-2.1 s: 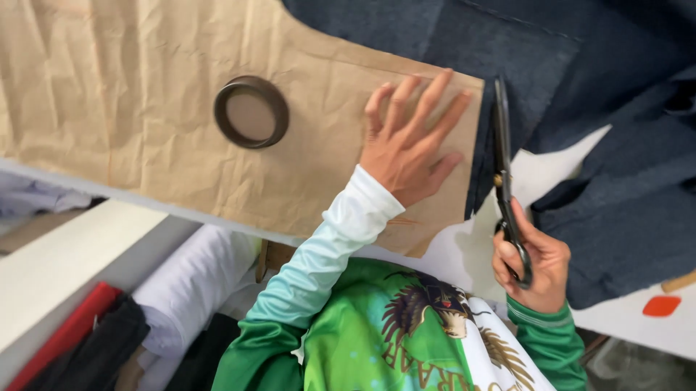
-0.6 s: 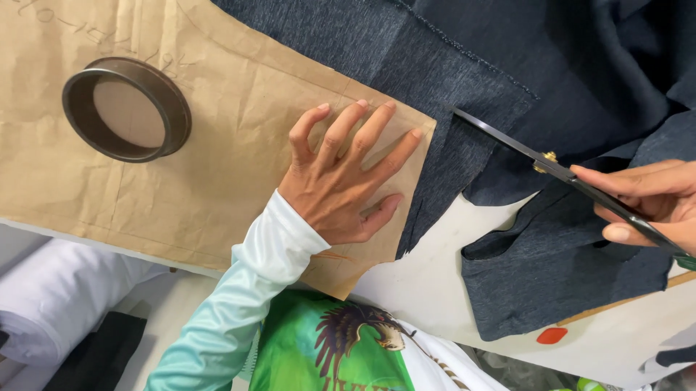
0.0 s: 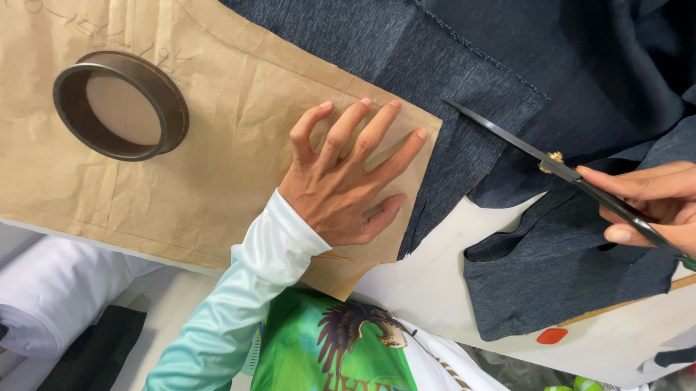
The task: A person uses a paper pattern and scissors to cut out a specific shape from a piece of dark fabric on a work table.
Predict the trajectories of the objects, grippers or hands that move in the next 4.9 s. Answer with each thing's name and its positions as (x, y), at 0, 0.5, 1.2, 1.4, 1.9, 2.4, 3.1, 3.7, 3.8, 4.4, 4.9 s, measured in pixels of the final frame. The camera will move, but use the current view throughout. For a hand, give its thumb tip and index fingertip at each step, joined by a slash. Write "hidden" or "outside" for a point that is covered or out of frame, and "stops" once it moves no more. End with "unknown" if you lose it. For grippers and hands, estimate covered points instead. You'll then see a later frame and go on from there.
black tailor's scissors: (558, 167) (550, 162) (536, 158) (530, 154) (523, 148) (508, 144) (500, 133) (490, 125) (486, 122) stops
left hand: (399, 193)/(421, 136) (398, 193)/(419, 136) (394, 190)/(417, 136) (395, 190)/(417, 137) (391, 191)/(415, 137) stops
right hand: (605, 237)/(582, 167) (597, 232)/(572, 158) (578, 225)/(561, 156) (573, 223)/(554, 149) (566, 217)/(544, 141) (550, 214)/(534, 137) (543, 205)/(526, 129) (536, 198)/(517, 118) (535, 196)/(513, 116) (527, 195)/(507, 116) (530, 196)/(514, 121)

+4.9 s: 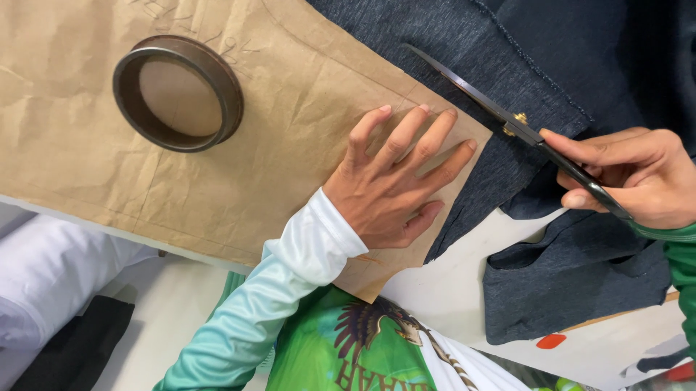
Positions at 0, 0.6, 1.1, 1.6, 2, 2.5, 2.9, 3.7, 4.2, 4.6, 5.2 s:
black tailor's scissors: (523, 131) (560, 268) (482, 316) (391, 309) (270, 332) (239, 312) (244, 288) (251, 285) (256, 274) (265, 260) (276, 243)
brown paper pattern: (222, 139) (222, 139) (91, 60) outside stops
left hand: (432, 198)/(468, 145) (441, 282)/(428, 265) (311, 288)/(295, 303) outside (247, 239)/(253, 203) (256, 242)/(267, 183) (254, 240)/(268, 182) (253, 239)/(268, 179) (255, 234)/(267, 179) (257, 227)/(267, 177) (257, 224)/(269, 174)
right hand: (563, 207)/(552, 133) (551, 346)/(573, 286) (465, 376)/(490, 330) (370, 369)/(398, 329) outside/(274, 348) (197, 375)/(241, 327) (199, 343)/(248, 305) (205, 340)/(253, 304) (210, 329)/(259, 296) (213, 316)/(266, 280) (222, 303)/(274, 266)

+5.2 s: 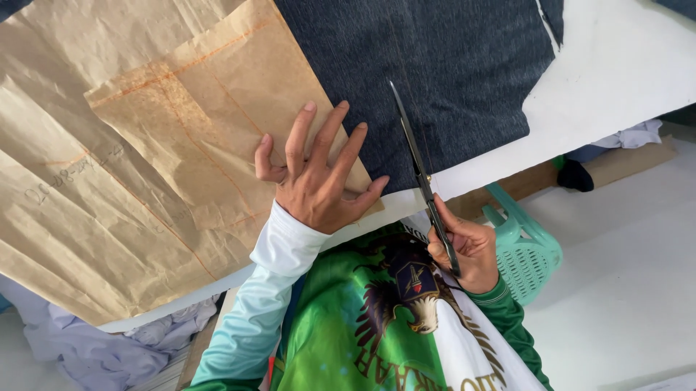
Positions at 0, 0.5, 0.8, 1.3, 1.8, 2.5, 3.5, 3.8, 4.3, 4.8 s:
black tailor's scissors: (423, 182) (423, 165) (422, 162) (416, 145) (407, 125) (401, 97) (395, 70) (395, 67) (396, 70) (549, 136)
left hand: (389, 170)/(363, 133) (390, 167)/(364, 130) (388, 166)/(363, 130) (384, 165)/(359, 129) (385, 165)/(359, 128) (376, 171)/(366, 125) (377, 170)/(366, 123) (381, 172)/(370, 124) (387, 175)/(370, 129) (396, 192)/(378, 168)
right hand: (428, 249)/(439, 198) (430, 233)/(439, 181) (430, 232)/(439, 178) (425, 219)/(434, 166) (419, 207)/(428, 150) (417, 186)/(422, 131) (408, 156)/(417, 99) (403, 148)/(413, 95) (402, 143)/(415, 91) (523, 206)/(554, 159)

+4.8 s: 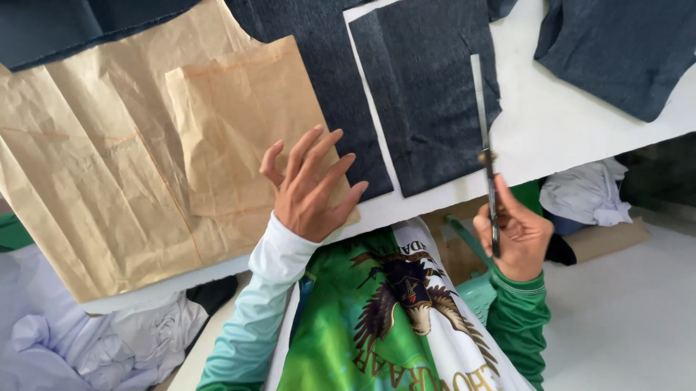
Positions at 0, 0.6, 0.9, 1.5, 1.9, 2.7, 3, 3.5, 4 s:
black tailor's scissors: (487, 159) (562, 96) (554, 82) stops
dark fabric panel with curved notch: (426, 92) (426, 92) (426, 92) (431, 95) (422, 108) (581, 119) (663, 80) (639, 41) (658, 44)
left hand: (367, 186)/(354, 163) (456, 207)/(455, 185) (450, 189)/(448, 185) (466, 167)/(464, 159) (416, 76)/(377, 37) (585, 128)/(554, 98) (684, 78)/(679, 39) (668, 15)/outside (656, 28)/outside
right hand: (477, 222)/(498, 183) (545, 143)/(568, 117) (540, 138)/(559, 107) (506, 163)/(519, 142) (476, 164)/(503, 144) outside outside outside outside

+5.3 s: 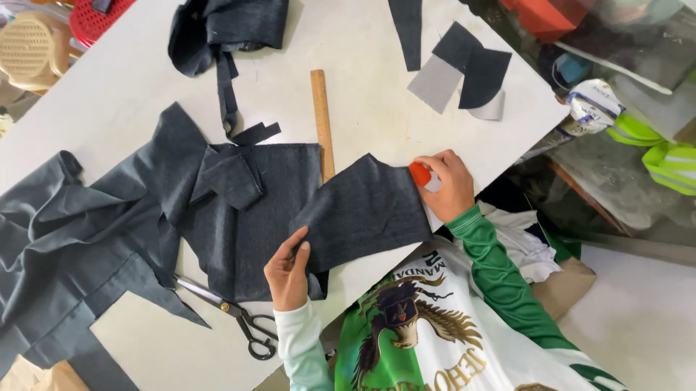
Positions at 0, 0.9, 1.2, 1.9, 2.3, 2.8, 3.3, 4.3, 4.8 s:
black tailor's scissors: (226, 307) (226, 307) (226, 307) (226, 307) (226, 307) (226, 307) (226, 307) (247, 316) (393, 137)
dark fabric panel with curved notch: (364, 212) (359, 210) (370, 204) (354, 195) (623, 40) hidden hidden hidden hidden
orange tailor's chalk: (420, 174) (412, 202) (444, 160) (438, 156) stops
left hand: (306, 243)/(302, 227) (322, 235)/(317, 221) (327, 229)/(325, 211) (340, 228)/(334, 207) (518, 215)/(512, 124) outside (514, 310)/(513, 264) outside unknown
right hand: (418, 181)/(417, 163) (400, 200)/(403, 195) (434, 157)/(437, 143) (385, 194)/(397, 191) outside unknown

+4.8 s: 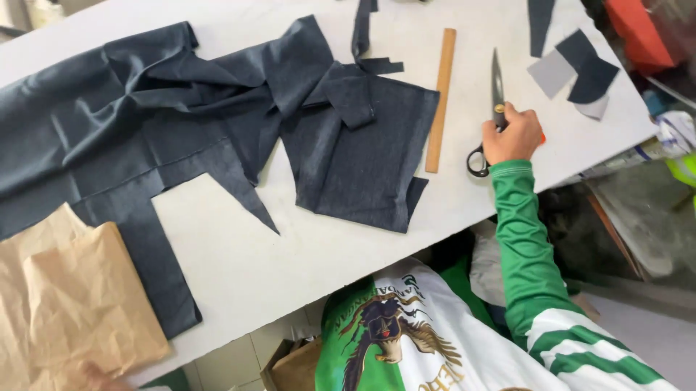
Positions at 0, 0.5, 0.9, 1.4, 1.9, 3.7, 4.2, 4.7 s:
black tailor's scissors: (498, 111) (485, 104) (480, 110) stops
brown paper pattern: (65, 304) (30, 319) (44, 318) (73, 309) (117, 282) (178, 237) (178, 237) (56, 337)
dark metal ring weight: hidden hidden hidden hidden (46, 327) (543, 110) (546, 86) hidden
right hand: (491, 123)/(504, 102) (479, 121)/(485, 104) (474, 96)/(500, 113) (284, 221)/(277, 211) (229, 278)/(224, 272) (516, 118)/(565, 92) (534, 90)/(567, 68) unknown

